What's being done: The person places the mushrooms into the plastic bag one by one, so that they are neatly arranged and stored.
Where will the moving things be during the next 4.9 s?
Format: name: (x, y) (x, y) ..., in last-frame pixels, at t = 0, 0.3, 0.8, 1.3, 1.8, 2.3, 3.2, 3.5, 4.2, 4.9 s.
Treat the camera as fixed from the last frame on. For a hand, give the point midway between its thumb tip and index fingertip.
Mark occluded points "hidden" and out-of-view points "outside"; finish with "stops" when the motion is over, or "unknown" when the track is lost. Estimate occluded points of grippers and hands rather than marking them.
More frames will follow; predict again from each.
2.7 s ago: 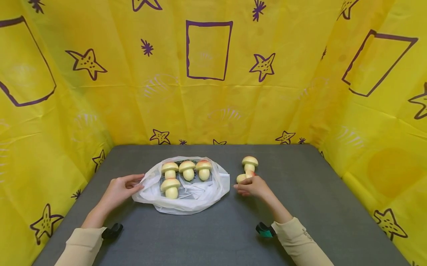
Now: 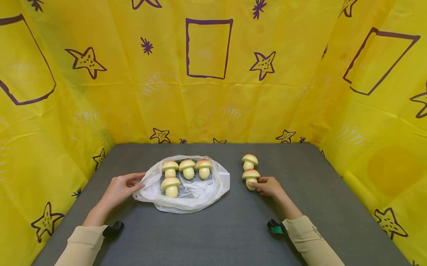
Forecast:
cream toy mushroom with reddish cap: (251, 179) (251, 179) (253, 178) (250, 176) (245, 173) (238, 172) (224, 171) (219, 172) (203, 173) (192, 177)
right hand: (252, 184) (251, 185) (252, 185) (249, 183) (243, 180) (237, 180) (222, 179) (216, 180) (202, 182) (192, 187)

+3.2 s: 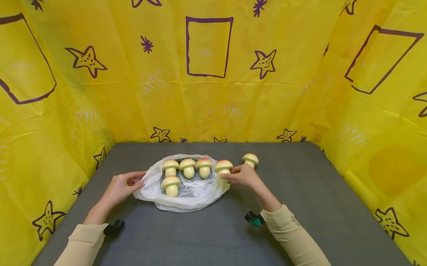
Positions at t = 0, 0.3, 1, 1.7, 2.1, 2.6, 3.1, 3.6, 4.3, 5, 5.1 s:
cream toy mushroom with reddish cap: (224, 170) (219, 171) (203, 172) (192, 176) (190, 179) (188, 184) (189, 185) stops
right hand: (222, 178) (217, 179) (202, 182) (192, 186) (189, 189) (187, 194) (188, 195) (187, 195) (198, 182) (221, 171) (224, 170)

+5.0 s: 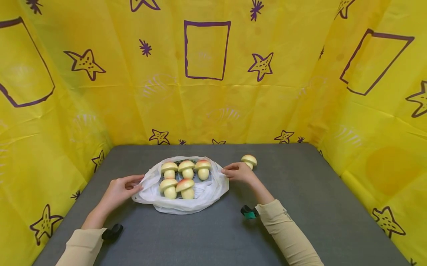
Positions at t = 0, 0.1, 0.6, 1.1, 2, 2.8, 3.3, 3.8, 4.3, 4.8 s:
right hand: (220, 172) (223, 171) (235, 168) (245, 167) (252, 170) stops

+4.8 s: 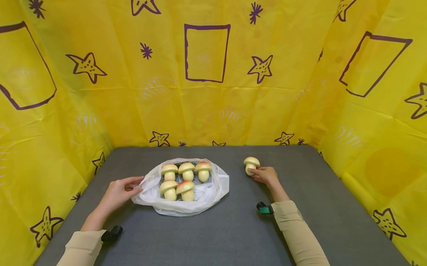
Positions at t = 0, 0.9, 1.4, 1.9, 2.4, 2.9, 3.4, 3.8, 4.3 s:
cream toy mushroom with pale cap: (252, 166) (252, 165) (249, 166) (243, 166) (235, 168) (225, 171) (218, 174) (212, 177) (208, 180)
right hand: (250, 171) (250, 172) (248, 173) (242, 173) (234, 175) (224, 179) (216, 182) (211, 186) (207, 191)

